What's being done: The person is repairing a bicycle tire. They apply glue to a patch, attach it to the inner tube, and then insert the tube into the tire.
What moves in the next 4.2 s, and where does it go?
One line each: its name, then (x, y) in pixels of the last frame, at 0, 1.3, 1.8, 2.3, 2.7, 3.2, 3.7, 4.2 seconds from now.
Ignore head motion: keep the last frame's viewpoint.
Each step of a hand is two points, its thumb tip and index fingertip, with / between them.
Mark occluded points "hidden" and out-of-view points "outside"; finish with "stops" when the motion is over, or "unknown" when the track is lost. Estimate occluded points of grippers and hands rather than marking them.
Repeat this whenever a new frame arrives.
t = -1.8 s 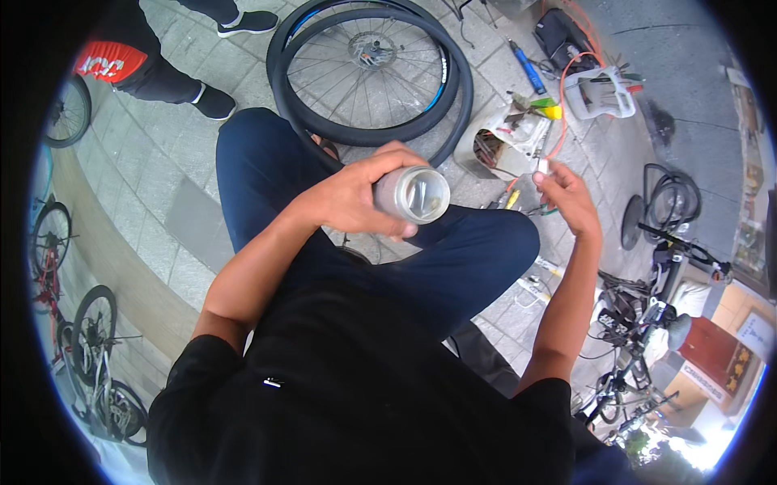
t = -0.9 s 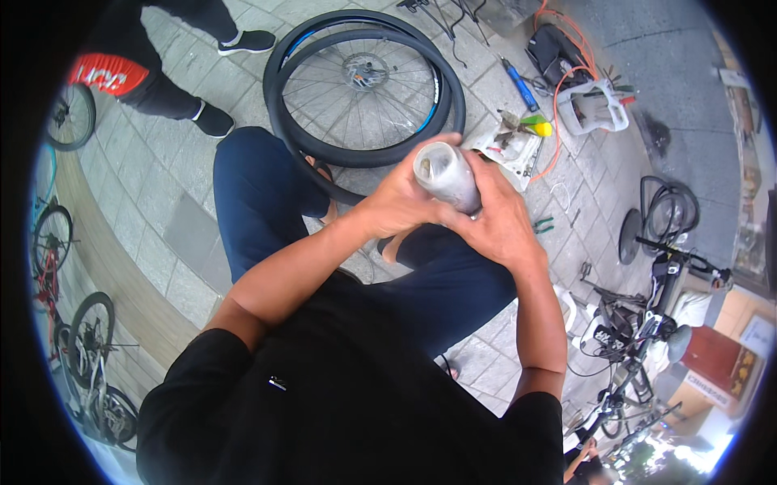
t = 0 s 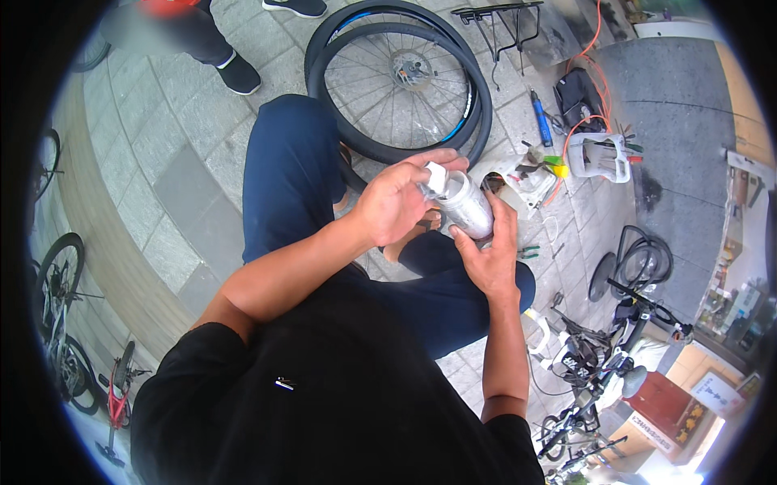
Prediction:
translucent plastic jar: (466, 206) (476, 233) (471, 228) (465, 223) (461, 219) stops
black tire patch on foil: (435, 179) (404, 178) (451, 201) (476, 205) (450, 196) (421, 186) (420, 190) (417, 192)
black tire patch on foil: hidden (410, 181) (468, 194) (485, 220) (493, 228) (471, 227) hidden hidden
left hand: (419, 153)/(456, 157) (411, 180)/(408, 204) (457, 209)/(448, 221) (480, 216)/(464, 226) (455, 170)/(443, 183) (437, 189)/(426, 201) (437, 195)/(425, 207) (431, 197)/(421, 208)
right hand: (455, 230)/(488, 192) (467, 237)/(487, 224) (476, 221)/(477, 215) (486, 212)/(478, 220) (494, 230)/(488, 240) (467, 225)/(474, 224) (447, 218)/(445, 222) (449, 211)/(444, 212)

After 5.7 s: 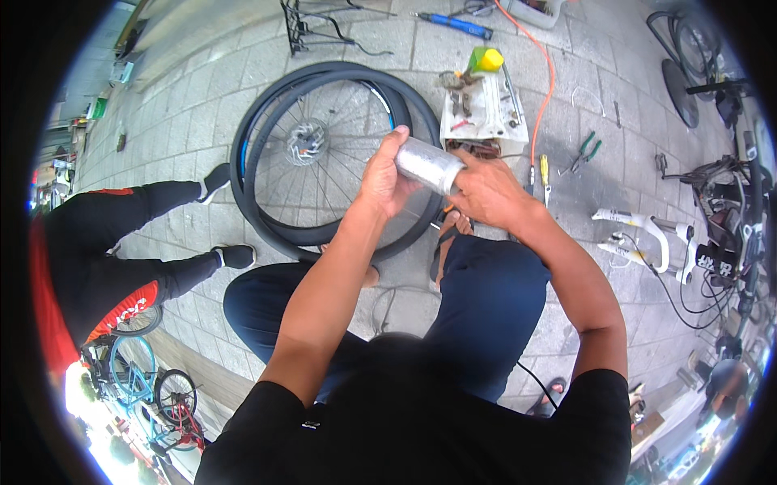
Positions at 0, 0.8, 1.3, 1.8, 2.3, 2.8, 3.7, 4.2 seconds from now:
translucent plastic jar: (427, 165) (428, 156) (420, 155) (483, 197) stops
orange glue tube: hidden hidden (450, 173) (502, 199) (488, 180) (379, 239) (299, 235) (320, 210)
left hand: (401, 127)/(414, 138) (390, 118)/(398, 115) (383, 122)/(404, 129) (457, 199)/(459, 222) (435, 210)/(438, 209) (359, 263)/(363, 254) (267, 243)/(284, 254) (184, 237)/(193, 233)
right hand: (453, 193)/(454, 178) (424, 199)/(429, 178) (455, 187)/(446, 170) (498, 200)/(502, 204) (500, 178)/(491, 187) (384, 225)/(388, 235) (307, 251)/(301, 233) (313, 228)/(309, 207)

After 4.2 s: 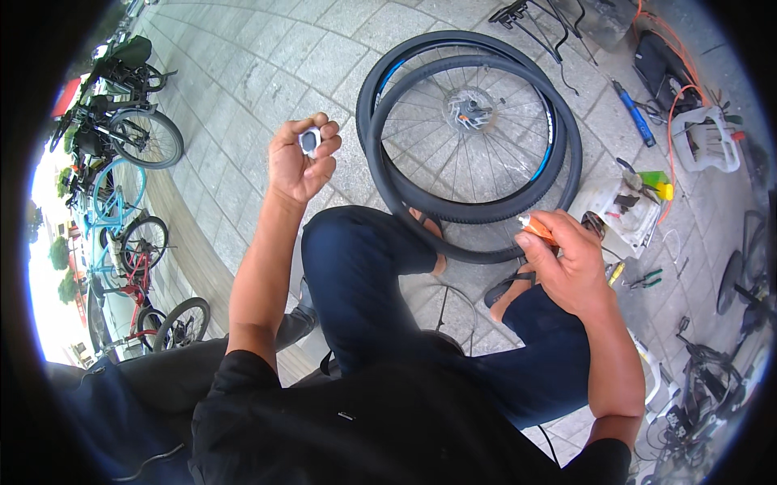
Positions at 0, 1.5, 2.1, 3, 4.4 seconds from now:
orange glue tube: (539, 230) (493, 174) (498, 150) (463, 317) (444, 324)
black rubber inner tube: (574, 158) (437, 243) (434, 220) (451, 254) (477, 252)
left hand: (308, 114)/(325, 119) (426, 355)/(446, 340) (442, 291)/(408, 264) (421, 344)/(452, 280) (431, 354)/(458, 287)
right hand: (519, 240)/(527, 217) (494, 172)/(473, 172) (491, 159)/(477, 146) (460, 333)/(464, 307) (443, 338)/(456, 326)

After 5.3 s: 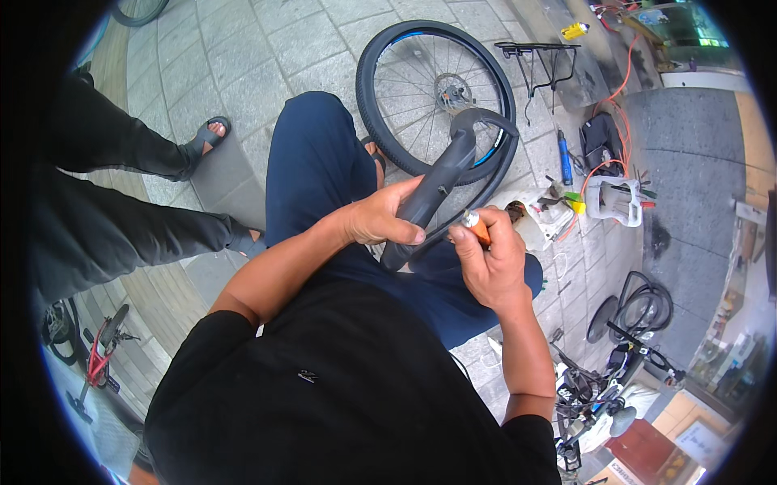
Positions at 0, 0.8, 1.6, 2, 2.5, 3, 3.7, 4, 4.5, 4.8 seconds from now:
orange glue tube: (477, 227) (442, 240) (450, 220) (446, 242) (451, 238) (454, 220) (448, 229) (458, 228) (443, 250) (438, 247)
left hand: (423, 240)/(449, 178) (425, 238)/(453, 184) (425, 240)/(452, 190) (421, 241)/(448, 188) (418, 240)/(446, 192) (422, 245)/(449, 195) (423, 244)/(449, 199) (421, 241)/(446, 197) (420, 242)/(447, 190) (421, 241)/(448, 187)
right hand: (448, 233)/(466, 218) (426, 245)/(441, 227) (432, 228)/(452, 211) (429, 246)/(449, 230) (430, 245)/(451, 231) (435, 237)/(454, 219) (435, 236)/(455, 222) (437, 238)/(457, 223) (431, 258)/(449, 239) (425, 255)/(444, 242)

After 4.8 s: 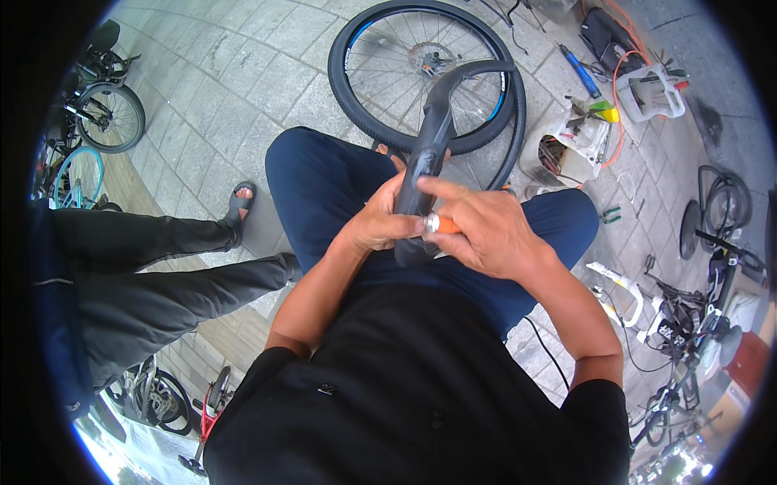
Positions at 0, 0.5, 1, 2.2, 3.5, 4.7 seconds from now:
orange glue tube: (443, 224) (441, 224) (437, 203) (454, 212) (431, 209) (432, 210)
black rubber inner tube: (424, 164) (428, 165) (434, 154) (422, 163) (421, 157) (409, 138)
left hand: (424, 225)/(442, 157) (423, 226)/(442, 168) (429, 229)/(445, 169) (425, 224)/(446, 159) (422, 225)/(437, 157) (409, 198)/(427, 137)
right hand: (434, 238)/(446, 217) (432, 233)/(444, 214) (432, 216)/(444, 194) (430, 223)/(445, 206) (433, 227)/(442, 207) (428, 214)/(434, 191)

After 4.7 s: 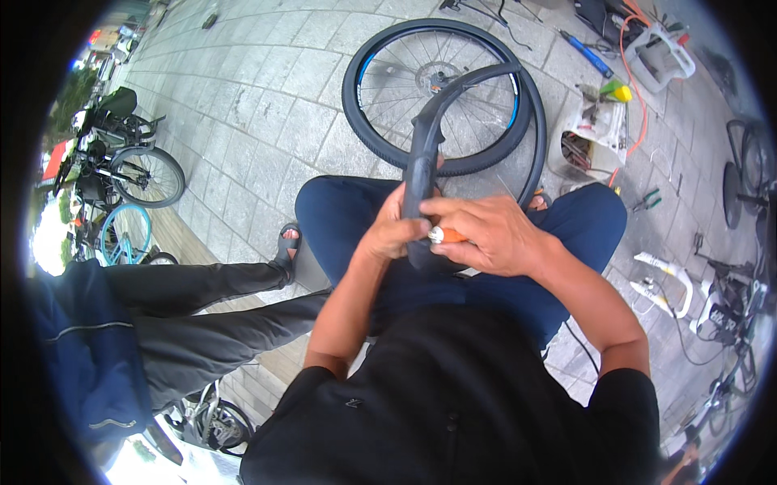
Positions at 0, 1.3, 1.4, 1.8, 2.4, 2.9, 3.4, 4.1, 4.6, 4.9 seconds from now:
black tire patch on foil: hidden (386, 191) (385, 192) (389, 194) (380, 212) hidden hidden hidden hidden (493, 186)
orange glue tube: (447, 235) (461, 227) (459, 226) (470, 229) (456, 233) (462, 236) (480, 224) (503, 221) (568, 194) (580, 198)
small white glue cap: hidden (414, 192) (413, 194) (407, 188) (411, 207) (440, 210) (469, 214) (496, 213) (566, 181) hidden
black rubber inner tube: (421, 167) (545, 126) stops
left hand: (426, 227)/(437, 164) (404, 189)/(402, 159) (402, 190)/(401, 162) (411, 182)/(413, 161) (385, 200)/(414, 202) (429, 217)/(443, 212) (452, 214)/(464, 198) (488, 206)/(488, 206) (519, 169)/(519, 179) (485, 143)/(523, 165)
right hand: (444, 240)/(446, 217) (442, 236)/(444, 218) (442, 235)/(444, 217) (452, 238)/(452, 221) (440, 245)/(440, 228) (448, 243)/(446, 234) (478, 231)/(463, 240) (513, 228)/(486, 238) (570, 214)/(557, 207) (580, 195)/(580, 205)

